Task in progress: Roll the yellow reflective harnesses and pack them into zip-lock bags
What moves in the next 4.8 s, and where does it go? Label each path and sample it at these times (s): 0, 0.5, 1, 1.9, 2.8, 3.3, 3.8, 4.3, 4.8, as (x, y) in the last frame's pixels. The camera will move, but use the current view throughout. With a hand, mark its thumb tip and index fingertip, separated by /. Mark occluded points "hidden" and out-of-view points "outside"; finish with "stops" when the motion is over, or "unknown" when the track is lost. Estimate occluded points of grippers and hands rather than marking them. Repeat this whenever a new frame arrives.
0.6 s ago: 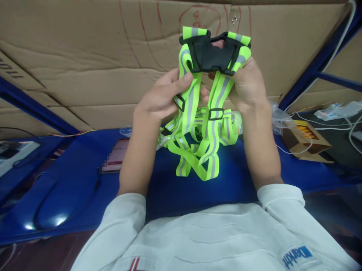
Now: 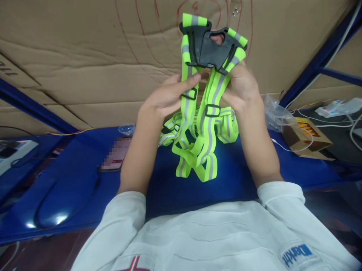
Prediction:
yellow reflective harness with black buckle: (205, 90) (196, 96) (194, 104) (195, 106) (192, 97) (194, 94) (201, 78) (203, 64) (190, 83)
left hand: (203, 77)/(210, 77) (209, 89)/(208, 85) (200, 77)/(203, 70) (199, 75)/(209, 76) (183, 63)/(193, 62) (189, 91)/(203, 59) (205, 84)/(203, 61) (209, 89)/(216, 84) (168, 42)/(197, 53)
right hand: (210, 55)/(190, 48) (197, 80)/(194, 48) (195, 87)/(190, 61) (218, 107)/(201, 52) (198, 93)/(185, 56) (196, 87)/(197, 71) (207, 54)/(210, 43) (214, 48)/(217, 32) (195, 74)/(186, 70)

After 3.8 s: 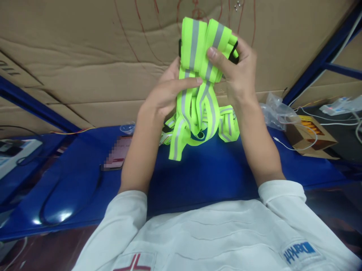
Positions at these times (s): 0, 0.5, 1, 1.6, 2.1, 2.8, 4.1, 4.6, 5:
yellow reflective harness with black buckle: (201, 75) (203, 61) (190, 81) (195, 84) (194, 85) (199, 82) (194, 68) (199, 75) (196, 72)
left hand: (205, 82)/(202, 58) (210, 87)/(216, 81) (166, 39)/(197, 49) (203, 85)/(206, 68) (207, 94)/(209, 80) (208, 96)/(209, 84) (169, 34)/(206, 49) (190, 91)/(201, 64) unknown
right hand: (207, 50)/(210, 39) (214, 44)/(217, 27) (195, 71)/(185, 68) (197, 85)/(199, 64) (194, 88)/(193, 57) (201, 92)/(199, 65) (206, 58)/(193, 51) (204, 75)/(198, 58) (194, 79)/(197, 62)

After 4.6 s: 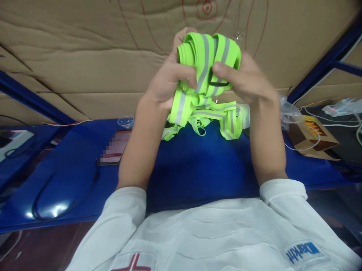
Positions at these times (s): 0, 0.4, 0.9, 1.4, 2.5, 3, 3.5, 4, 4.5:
yellow reflective harness with black buckle: (206, 66) (204, 63) (200, 50) (198, 45) hidden hidden hidden (257, 26) (233, 51)
clear zip-lock bag: hidden hidden hidden hidden (259, 115) (252, 117) (247, 83) outside (209, 77)
right hand: (214, 66)/(206, 47) (201, 70)/(205, 52) (205, 60)/(196, 46) (209, 42)/(201, 21) unknown

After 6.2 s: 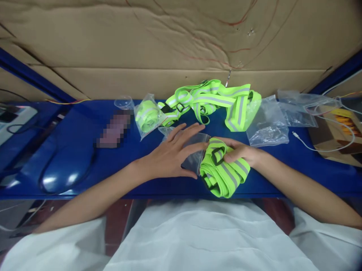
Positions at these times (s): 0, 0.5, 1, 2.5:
yellow reflective harness with black buckle: (224, 169) (216, 182) (215, 182) (240, 166)
left hand: (197, 170)/(209, 146) (199, 178)/(203, 134) (201, 177)/(203, 129) (182, 143)/(185, 134)
right hand: (224, 162)/(206, 148) (218, 191)/(206, 171) (216, 194)/(205, 178) (236, 170)/(225, 159)

